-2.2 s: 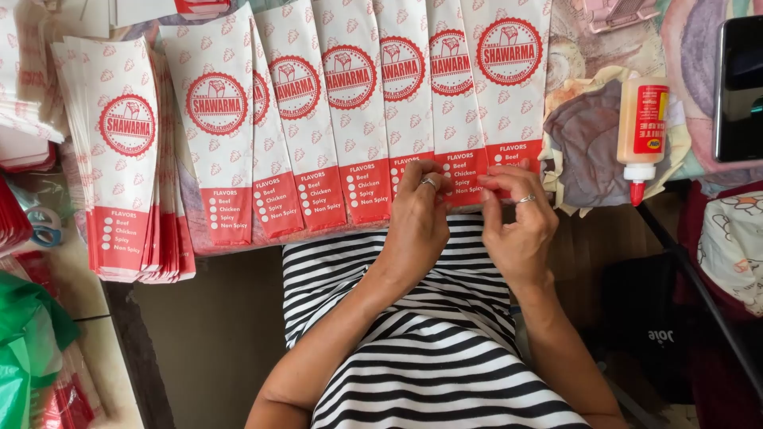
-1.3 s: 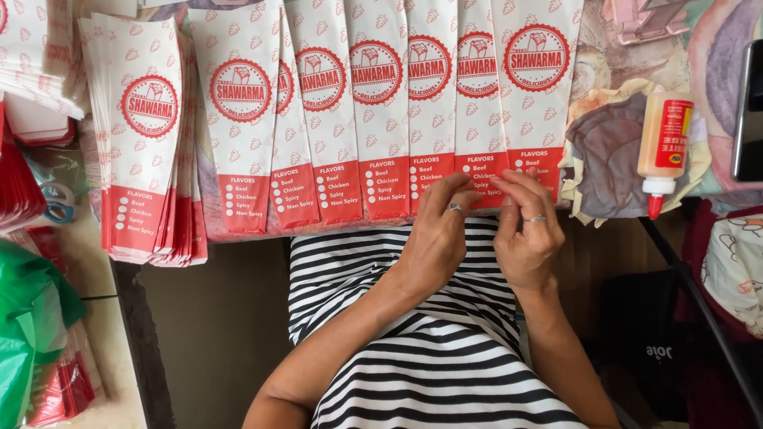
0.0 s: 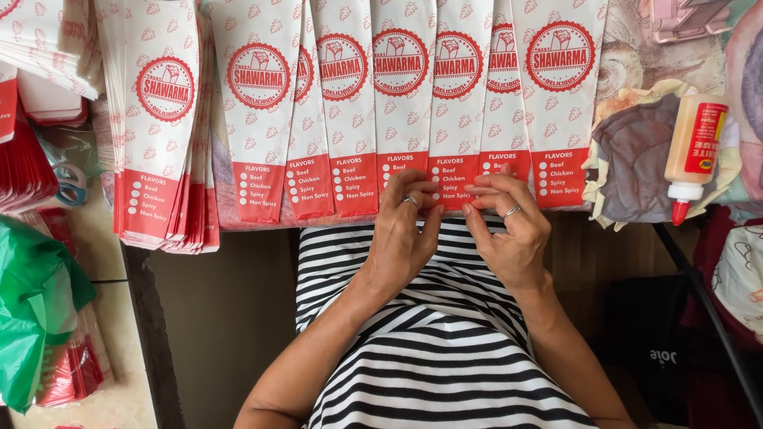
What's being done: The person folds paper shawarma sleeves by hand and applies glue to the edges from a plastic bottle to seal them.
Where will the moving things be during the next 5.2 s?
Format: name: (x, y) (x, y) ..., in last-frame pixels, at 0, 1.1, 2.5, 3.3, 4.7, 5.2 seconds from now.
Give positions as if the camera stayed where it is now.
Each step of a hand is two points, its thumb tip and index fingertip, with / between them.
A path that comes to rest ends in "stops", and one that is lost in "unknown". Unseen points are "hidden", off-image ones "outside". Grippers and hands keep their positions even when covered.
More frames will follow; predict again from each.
bunch of red and white shawarma sleeves: (403, 105) (403, 103) (398, 107) (395, 108) (388, 112) (391, 114)
left hand: (438, 205)/(435, 204) (431, 200)/(436, 192) (386, 210)/(384, 208) (411, 209)/(385, 188) (337, 219)/(335, 212) (336, 212)/(334, 212)
right hand: (462, 201)/(472, 206) (445, 196)/(465, 186) (414, 210)/(417, 207) (412, 201)/(408, 189) (364, 219)/(359, 207) (367, 213)/(363, 211)

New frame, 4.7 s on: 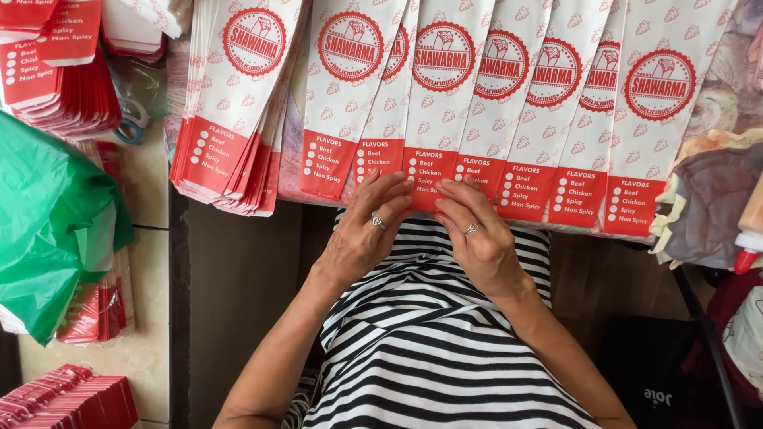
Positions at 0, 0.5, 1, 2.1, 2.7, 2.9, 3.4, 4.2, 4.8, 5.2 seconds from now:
left hand: (408, 208)/(410, 201) (409, 201)/(406, 201) (424, 198)/(408, 190) (403, 197)/(403, 193) (400, 198)/(409, 190) (403, 206)/(420, 196) (348, 207)/(346, 193) (351, 202)/(354, 200) (360, 194)/(352, 184) (348, 189)/(352, 179)
right hand: (436, 213)/(436, 200) (441, 207)/(437, 205) (436, 200)/(444, 203) (438, 200)/(443, 201) (440, 203)/(445, 201) (437, 204)/(440, 198) (403, 201)/(394, 191) (382, 204)/(383, 201) (370, 199)/(375, 186) (384, 196)/(380, 182)

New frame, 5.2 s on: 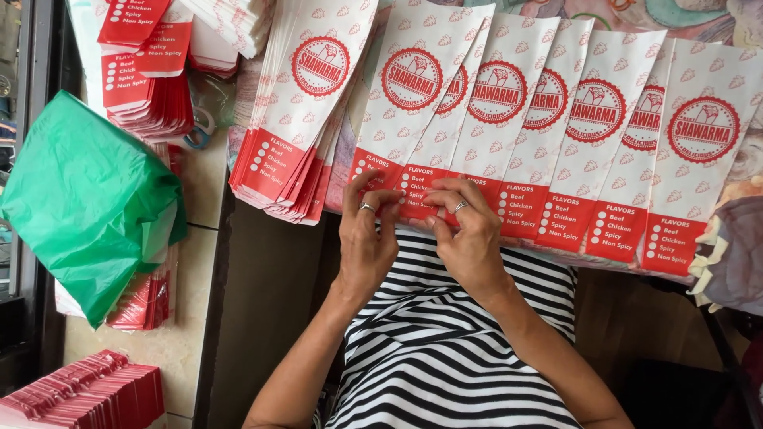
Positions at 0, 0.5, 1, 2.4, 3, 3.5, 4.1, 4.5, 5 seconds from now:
left hand: (393, 204)/(398, 195) (393, 206)/(398, 201) (360, 208)/(368, 192) (346, 203)/(351, 202) (367, 199)/(345, 193) (354, 193)/(340, 184) (352, 190)/(340, 185) (346, 188)/(337, 177) (357, 192)/(341, 183)
right hand: (426, 214)/(425, 200) (413, 213)/(424, 197) (430, 214)/(429, 198) (379, 209)/(382, 208) (377, 203)/(383, 205) (376, 199)/(380, 198) (381, 202)/(382, 196) (381, 204)/(385, 195) (385, 207)/(387, 197)

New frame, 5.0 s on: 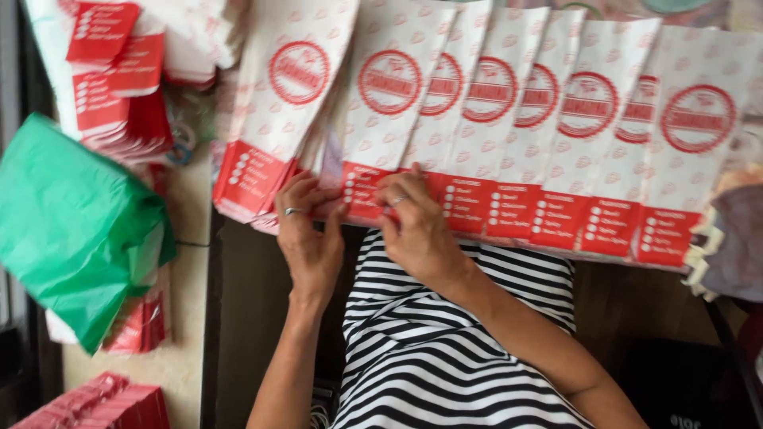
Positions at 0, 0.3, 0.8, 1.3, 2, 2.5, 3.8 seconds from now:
gray cloth with cream frill: (733, 238) (733, 238) (733, 238) (733, 238) (752, 232) outside outside
left hand: (346, 202)/(330, 194) (348, 201)/(337, 193) (383, 195)/(384, 189) (762, 242)/outside (710, 230)/(724, 212) (723, 216)/(731, 211) (715, 224)/(732, 206)
right hand: (376, 216)/(378, 207) (375, 211)/(375, 200) (451, 230)/(455, 213) outside outside outside (762, 255)/outside

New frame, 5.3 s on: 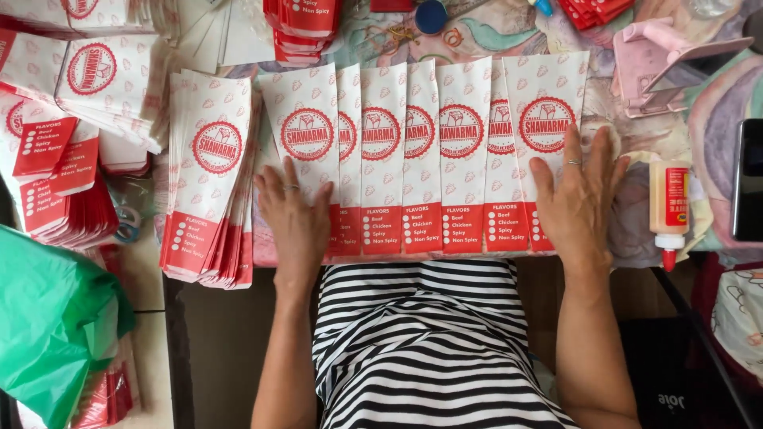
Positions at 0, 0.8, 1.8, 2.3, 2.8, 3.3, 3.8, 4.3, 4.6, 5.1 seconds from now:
bunch of red and white shawarma sleeves: (423, 161) (435, 162) (410, 163) (411, 169) (429, 149) (419, 189) (426, 198) stops
left hand: (331, 190)/(283, 156) (410, 180)/(373, 154) (368, 149)/(397, 161) (370, 156)/(377, 142) (416, 174)/(414, 146) (356, 190)/(338, 152) (362, 192)/(347, 148) (376, 199)/(354, 159) stops
right hand: (536, 160)/(574, 127) (467, 184)/(523, 135) (424, 198)/(428, 119) (470, 194)/(480, 150) (481, 205)/(501, 189) (491, 209)/(509, 178) (550, 218)/(553, 207) (544, 206)/(548, 206) (535, 196)/(537, 195) (536, 197)/(544, 191)

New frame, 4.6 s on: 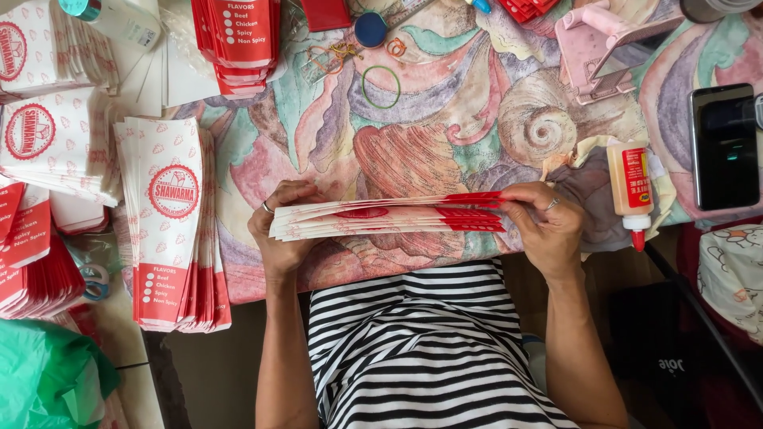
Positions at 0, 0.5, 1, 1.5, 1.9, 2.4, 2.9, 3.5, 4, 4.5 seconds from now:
left hand: (338, 227)/(314, 191) (336, 225)/(311, 191) (338, 227)/(311, 192) (338, 228)/(313, 192) (339, 229)/(313, 192) (339, 226)/(314, 189) (334, 217)/(316, 190) (320, 212)/(310, 189) (342, 224)/(331, 202) (334, 232)/(326, 216)
right hand: (498, 199)/(500, 198) (500, 199)/(506, 193) (505, 207)/(506, 209) (509, 202)/(509, 205) (501, 205)/(504, 204) (496, 208)/(498, 205) (499, 218)/(502, 217) (484, 212)/(490, 194) (482, 212)/(491, 185) (497, 226)/(497, 221)

